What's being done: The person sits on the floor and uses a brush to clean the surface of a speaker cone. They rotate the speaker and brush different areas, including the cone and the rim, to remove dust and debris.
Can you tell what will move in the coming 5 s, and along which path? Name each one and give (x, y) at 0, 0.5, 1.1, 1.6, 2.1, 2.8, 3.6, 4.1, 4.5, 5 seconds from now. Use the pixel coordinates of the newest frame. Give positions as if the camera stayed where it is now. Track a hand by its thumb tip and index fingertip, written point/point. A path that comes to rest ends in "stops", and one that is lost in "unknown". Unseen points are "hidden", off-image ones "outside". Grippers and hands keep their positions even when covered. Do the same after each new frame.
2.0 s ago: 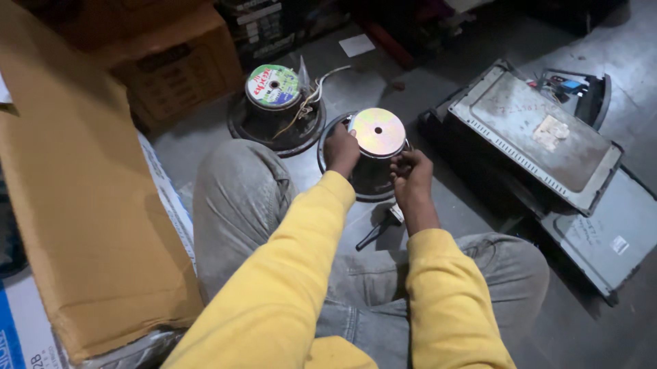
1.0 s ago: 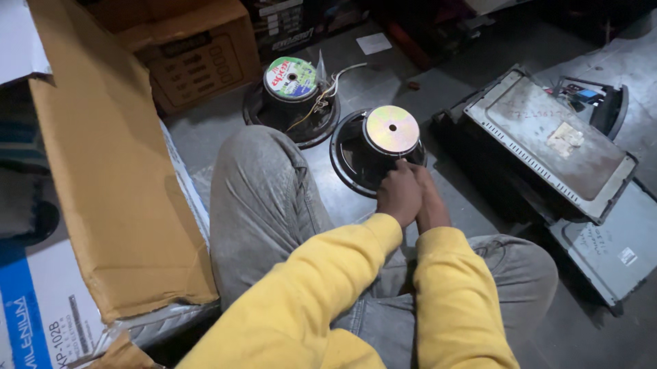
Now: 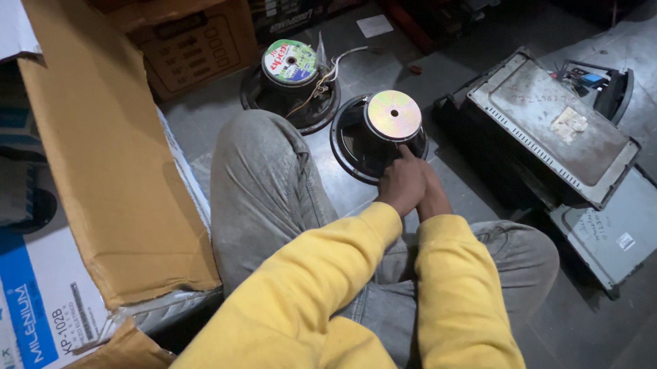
black speaker with gold magnet plate: (385, 132) (385, 132) (384, 122) (385, 119) (386, 119) (386, 122) (383, 119) (382, 120) (380, 118) (383, 114)
thin flat metal tool: (399, 148) (414, 162) (407, 157) (410, 137) (405, 137) (404, 140) (408, 140) (408, 137) (429, 125) (423, 129)
left hand: (416, 165)/(402, 151) (400, 123)/(395, 118) (363, 99)/(367, 89) (367, 92)/(365, 81) (373, 87)/(371, 81) (389, 107)/(394, 104) (403, 116)/(393, 112) (409, 123)/(401, 131) (404, 120)/(408, 131) (425, 135)/(426, 143)
right hand: (397, 167)/(392, 158) (415, 142)/(411, 148) (412, 136)/(409, 147) (411, 138)/(412, 150) (407, 138)/(408, 151) (405, 142)/(403, 155) (411, 144)/(408, 154) (409, 139)/(406, 152) (425, 131)/(417, 140) (432, 126)/(417, 130)

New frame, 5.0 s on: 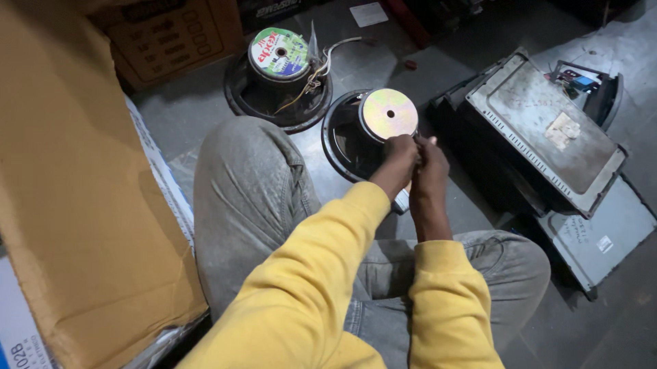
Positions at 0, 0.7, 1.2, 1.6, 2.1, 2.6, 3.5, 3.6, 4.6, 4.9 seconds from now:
black speaker with gold magnet plate: (378, 131) (378, 131) (385, 127) (383, 118) (381, 121) (377, 132) (380, 145) (379, 145) (374, 152) (375, 148)
thin flat metal tool: (419, 141) (432, 127) (375, 98) (329, 75) (274, 47) stops
left hand: (420, 145)/(420, 153) (423, 115)/(436, 124) (303, 5)/(298, 9) (289, 34)/(288, 29) (368, 31)/(345, 19) (367, 73)/(360, 71) (365, 108)/(362, 103) (363, 108)/(354, 101) (363, 107)/(342, 115) (354, 106)/(345, 120)
right hand: (429, 142)/(412, 145) (451, 137)/(471, 116) (402, 144)/(408, 139) (392, 137)/(397, 134) (362, 129)/(399, 96) (360, 138)/(397, 104) (418, 114)/(427, 111) (421, 113)/(425, 112) (398, 180)/(424, 176) (402, 201)/(444, 195)

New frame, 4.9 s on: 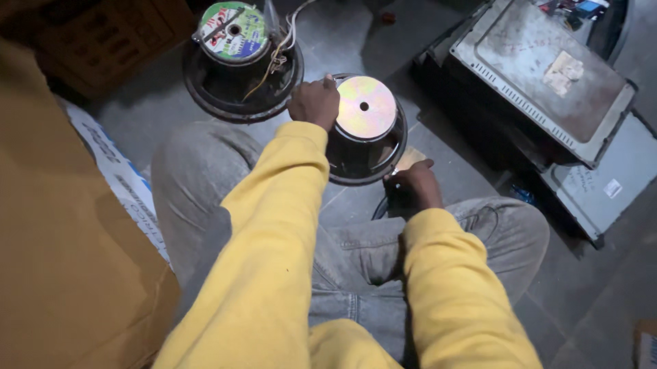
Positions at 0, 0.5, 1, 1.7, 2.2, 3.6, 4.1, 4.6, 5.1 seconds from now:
black speaker with gold magnet plate: (359, 124) (359, 133) (380, 119) (371, 110) (374, 106) (387, 112) (383, 111) (370, 104) (367, 106)
paintbrush with black handle: (395, 184) (447, 153) (424, 150) (422, 136) (467, 118) (481, 80) (517, 91) (493, 105) (500, 102)
left hand: (329, 81)/(324, 96) (329, 90)/(322, 104) (382, 61)/(367, 71) (378, 46)/(363, 58) (362, 27)/(344, 35) (421, 49)/(401, 43) (409, 32)/(392, 31) (385, 18)/(371, 24) (388, 33)/(376, 37)
right hand: (396, 176)/(441, 164) (439, 137)/(435, 140) (421, 135)/(412, 131) (426, 128)/(432, 129) (477, 115)/(488, 95) (490, 75)/(488, 79) (507, 86)/(509, 78) (493, 97)/(499, 103) (509, 81)/(508, 93)

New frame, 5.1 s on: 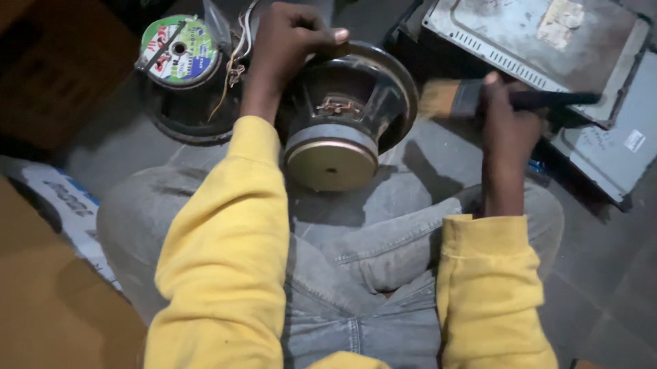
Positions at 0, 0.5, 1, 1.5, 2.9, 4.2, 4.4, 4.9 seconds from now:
black speaker with gold magnet plate: (339, 123) (348, 115) (344, 116) (343, 110) (349, 114) (350, 118) (350, 122) (357, 133)
paintbrush with black handle: (493, 98) (465, 117) (474, 94) (452, 127) (471, 120) (434, 104) (475, 97) (463, 109)
left hand: (346, 37)/(333, 43) (357, 20)/(342, 28) (368, 26)/(352, 35) (355, 18)/(340, 25) (340, 15)/(326, 25) (366, 25)/(350, 38) (387, 34)/(369, 40) (402, 47)/(384, 43)
right hand: (501, 66)/(503, 77) (440, 99)/(457, 76) (422, 78)/(428, 53) (434, 130)/(423, 124) (420, 110)/(423, 88) (424, 101)/(425, 74) (436, 102)/(428, 81) (416, 94)/(428, 77)

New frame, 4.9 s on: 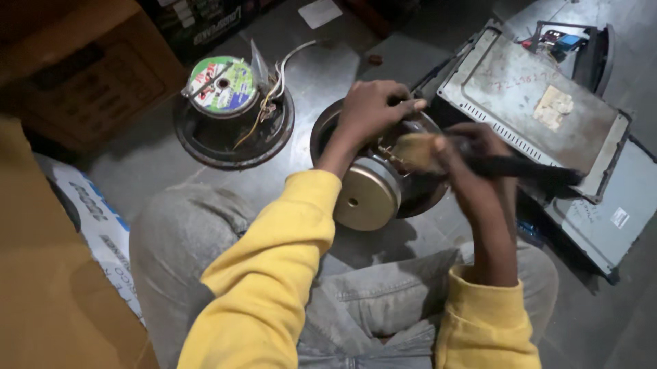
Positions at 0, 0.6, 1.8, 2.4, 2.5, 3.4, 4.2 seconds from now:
black speaker with gold magnet plate: (374, 170) (378, 170) (380, 171) (380, 167) (380, 173) (384, 176) (383, 180)
paintbrush with black handle: (474, 162) (516, 133) (502, 132) (505, 146) (484, 152) (532, 138) (453, 130)
left hand: (423, 103)/(407, 98) (414, 100)/(412, 90) (404, 73)/(412, 99) (407, 77)/(411, 83) (410, 85)/(422, 70) (410, 83)/(418, 99) (419, 99)/(430, 83)
right hand: (436, 144)/(446, 132) (505, 118)/(493, 114) (475, 107)/(470, 108) (481, 116)/(477, 122) (470, 114)/(468, 120) (515, 123)/(501, 112) (422, 144)/(438, 136)

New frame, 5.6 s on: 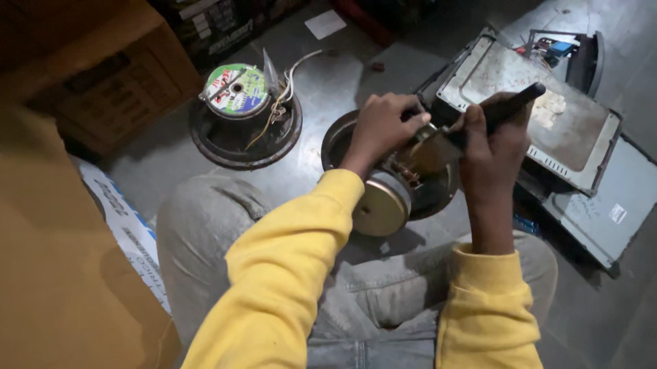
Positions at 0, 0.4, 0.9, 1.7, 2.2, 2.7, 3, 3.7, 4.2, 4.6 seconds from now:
black speaker with gold magnet plate: (384, 178) (381, 177) (375, 162) (355, 156) (358, 155) (356, 156) (361, 153) (380, 176) (373, 178) (370, 169)
paintbrush with black handle: (470, 126) (459, 135) (483, 183) (412, 197) (423, 180) (432, 177) (426, 192) (538, 148) (467, 132) (467, 202)
left hand: (427, 112)/(418, 109) (425, 112)/(416, 108) (403, 99)/(388, 94) (344, 89)/(330, 87) (340, 91)/(326, 91) (344, 94)/(335, 90) (349, 94)/(341, 90) (407, 113)/(402, 109) (401, 111)/(397, 108) (389, 105)/(385, 102)
right hand: (472, 107)/(481, 108) (478, 103)/(480, 107) (529, 158)/(509, 168) (413, 192)/(413, 194) (424, 189)/(420, 182) (437, 183)/(432, 174) (433, 196)/(432, 187) (523, 147)/(549, 118) (433, 145)/(433, 112) (449, 208)/(446, 195)

